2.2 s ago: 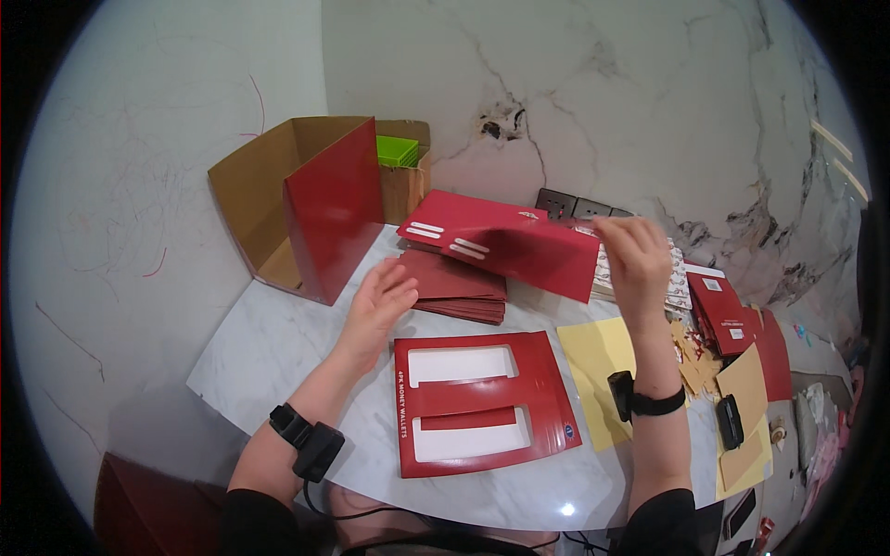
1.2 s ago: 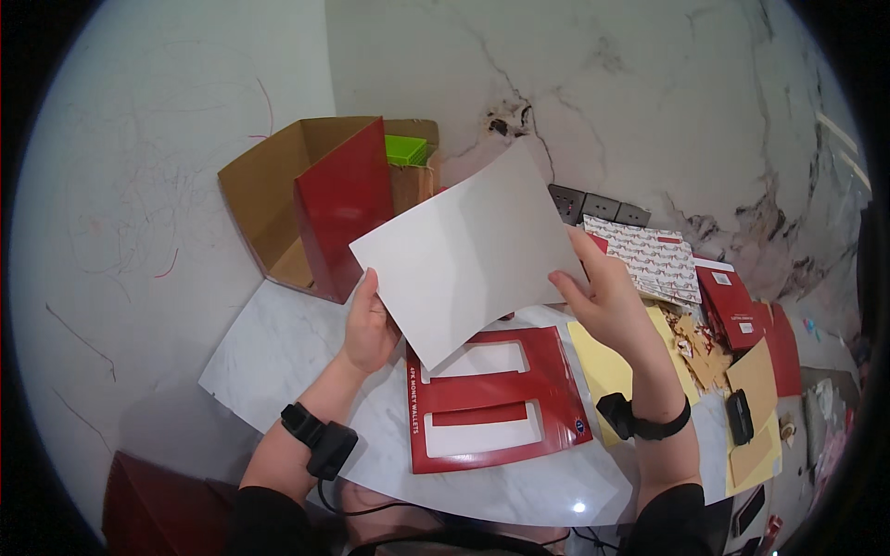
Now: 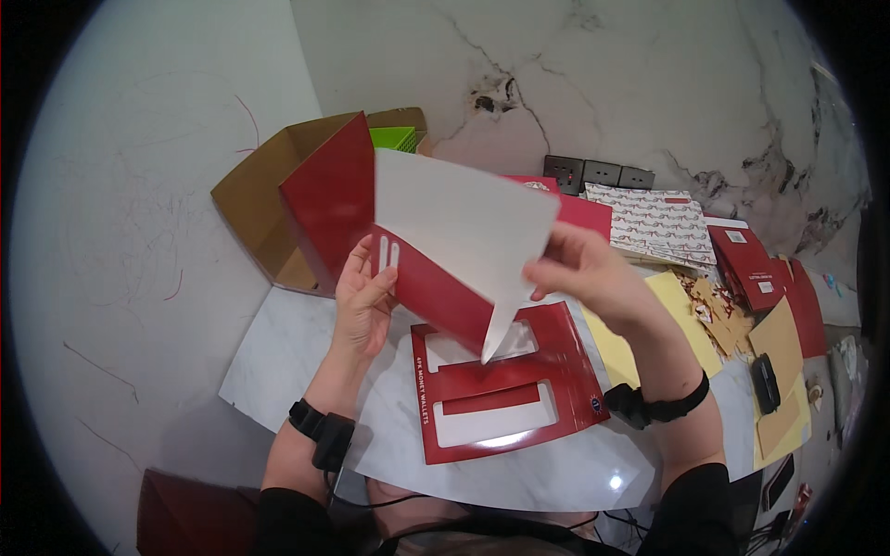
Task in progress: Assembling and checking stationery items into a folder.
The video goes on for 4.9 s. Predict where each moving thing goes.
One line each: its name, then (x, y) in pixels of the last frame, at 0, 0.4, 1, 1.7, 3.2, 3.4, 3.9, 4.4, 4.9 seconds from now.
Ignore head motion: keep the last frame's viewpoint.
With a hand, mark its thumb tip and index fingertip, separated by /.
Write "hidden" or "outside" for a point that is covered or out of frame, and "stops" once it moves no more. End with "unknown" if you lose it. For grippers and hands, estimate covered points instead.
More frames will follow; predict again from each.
red money wallet card with wreath: (456, 250) (457, 253) (460, 285) (460, 282) (478, 274) (470, 258) (525, 260) (529, 234) (527, 218)
dark red envelope: (415, 259) (415, 259) (415, 259) (415, 259) (415, 259) (415, 259) (451, 261) (430, 228) (489, 199)
dark red envelope: hidden hidden hidden hidden hidden hidden hidden (463, 261) (434, 260)
left hand: (392, 266)/(378, 237) (392, 268)/(387, 240) (414, 306)/(419, 271) (419, 308)/(426, 272) (436, 301)/(446, 287) (430, 290)/(438, 275) (424, 288)/(426, 255) (394, 266)/(393, 248) (424, 288)/(427, 261)
right hand: (523, 258)/(514, 236) (511, 283)/(499, 235) (509, 287)/(490, 234) (517, 291)/(493, 246) (517, 257)/(511, 243) (518, 249)/(514, 230) (543, 251)/(535, 254) (561, 226)/(548, 227) (548, 216)/(536, 201)

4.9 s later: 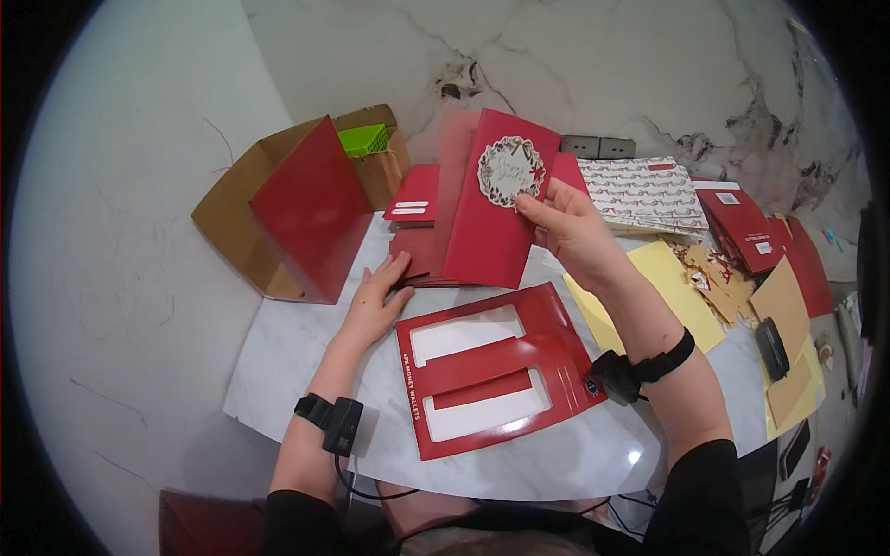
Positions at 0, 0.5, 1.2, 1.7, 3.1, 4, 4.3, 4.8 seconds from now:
red money wallet card with wreath: (498, 202) (490, 219) (446, 266) (433, 266) (446, 279) (449, 282) (436, 275) (434, 263)
dark red envelope: (451, 188) (440, 217) (379, 230) hidden hidden hidden hidden hidden
dark red envelope: (414, 254) (399, 222) (374, 234) hidden hidden hidden hidden hidden
left hand: (407, 283)/(408, 257) (383, 269)/(384, 264) (428, 297)/(425, 260) (441, 306)/(426, 256) (448, 310)/(433, 268) (451, 313)/(449, 291) (444, 311)/(442, 287) (436, 306)/(432, 272)
right hand: (518, 197)/(506, 183) (519, 199)/(502, 189) (464, 270)/(468, 211) (461, 282)/(454, 238) (483, 295)/(480, 278) (486, 302)/(480, 288) (481, 297)/(476, 282) (472, 299)/(488, 288)

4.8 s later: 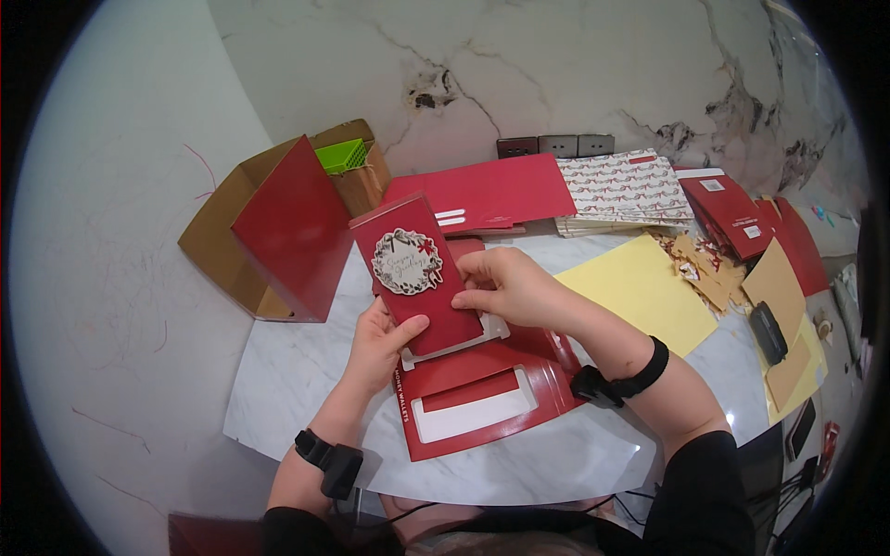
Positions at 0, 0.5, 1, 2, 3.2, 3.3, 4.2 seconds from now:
red money wallet card with wreath: (417, 275) (423, 274) (384, 268) hidden (428, 359) (428, 359) (331, 256)
plain red money wallet card: (501, 190) (501, 190) (494, 191) (388, 270) (419, 263) (419, 264) (520, 151)
left hand: (422, 318)/(416, 285) (410, 300)/(418, 274) (378, 292)/(372, 257) (333, 280)/(356, 259) (384, 326)/(404, 305) (387, 327)/(405, 306) (379, 293)/(343, 248)
right hand: (457, 309)/(472, 296) (457, 297)/(460, 282) (548, 248)/(544, 241) (504, 268)/(459, 247) (472, 239)/(465, 218) (471, 243)/(464, 222) (578, 148)/(575, 131)

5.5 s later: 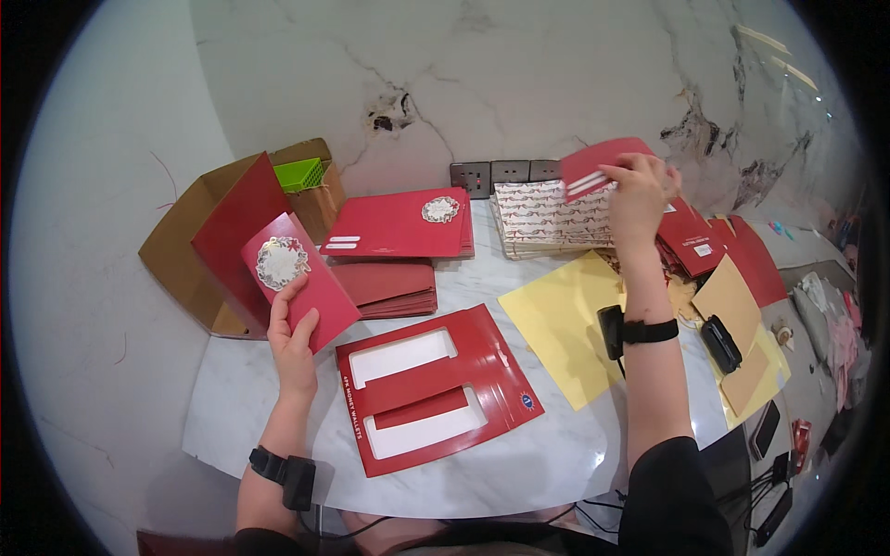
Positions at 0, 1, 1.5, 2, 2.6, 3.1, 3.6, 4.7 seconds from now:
red money wallet card with wreath: (299, 281) (297, 282) (306, 285) (325, 378) (364, 279) (365, 262) (316, 357) (342, 291)
plain red money wallet card: (605, 167) (623, 234) stops
red money wallet card with wreath: (398, 224) (378, 227) (363, 167) (329, 315) (323, 382) (338, 372) (316, 303) (304, 228)
left hand: (312, 313)/(304, 277) (313, 313)/(302, 275) (320, 305)/(316, 275) (345, 336)/(352, 310) (263, 320)/(306, 298) (335, 318)/(358, 310) (279, 298)/(313, 282) (348, 321)/(329, 283)
right hand: (615, 179)/(605, 170) (456, 247)/(459, 247) (495, 143)/(501, 141) (427, 258)/(431, 252) (436, 300)/(387, 296) (436, 268)/(408, 274) (423, 251)/(429, 238) (410, 227)/(405, 215)

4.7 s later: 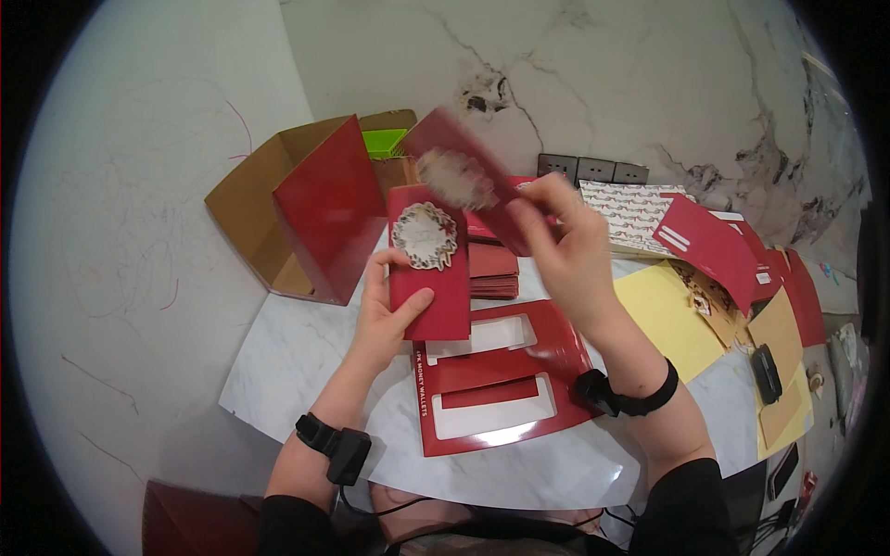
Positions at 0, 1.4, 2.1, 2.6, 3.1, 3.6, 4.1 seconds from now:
red money wallet card with wreath: (430, 264) (470, 225) (449, 248) hidden hidden hidden hidden
red money wallet card with wreath: (470, 183) (459, 287) (454, 301) (439, 287) (469, 264) (490, 284) (472, 251)
left hand: (431, 295)/(417, 254) (454, 325)/(428, 261) (451, 331)/(430, 268) (442, 309)/(435, 270) (435, 298)/(439, 276) (449, 320)/(453, 300) (431, 291)/(436, 277)
right hand: (518, 209)/(514, 196) (464, 271)/(471, 243) (467, 309)/(453, 264) (460, 302)/(450, 269) (488, 267)/(477, 248) (512, 253)/(499, 225) (514, 228)/(510, 206)

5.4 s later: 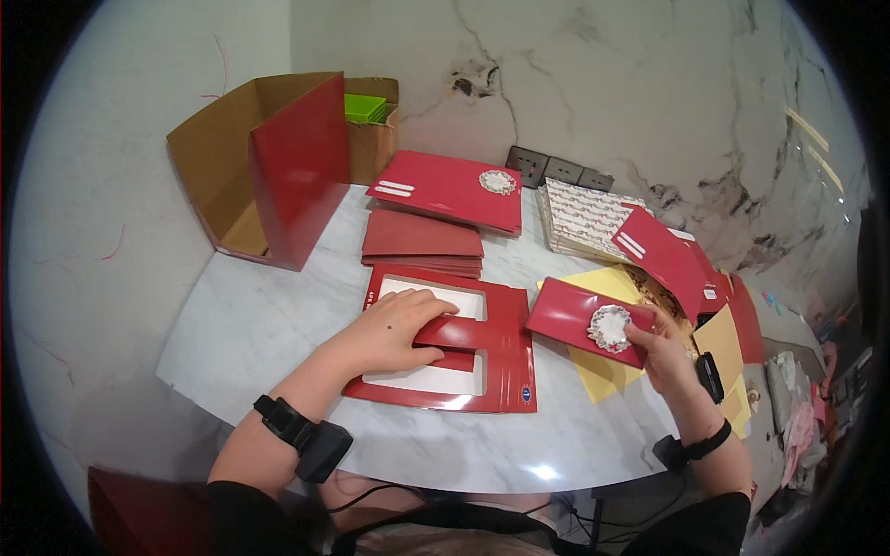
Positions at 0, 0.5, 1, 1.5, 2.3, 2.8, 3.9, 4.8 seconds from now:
red money wallet card with wreath: (590, 321) (553, 344) (553, 344) (491, 330) (471, 323) (477, 317) (463, 286) (456, 313)
red windowed packaging folder: (448, 341) (460, 341) (459, 349) (465, 366) (466, 360) (478, 353) (479, 329) (472, 354)
left hand: (436, 354)/(449, 311) (451, 348)/(463, 316) (453, 356)/(463, 325) (463, 378)/(483, 342) (458, 358)/(477, 317) (417, 281)/(420, 248) (421, 280)/(406, 235) (418, 301)/(407, 265)
right hand: (628, 325)/(630, 309) (580, 352)/(583, 336) (580, 346)/(581, 329) (540, 338)/(537, 326) (526, 338)/(513, 326) (542, 338)/(531, 322) (537, 293)/(524, 284) (560, 384)/(561, 383)

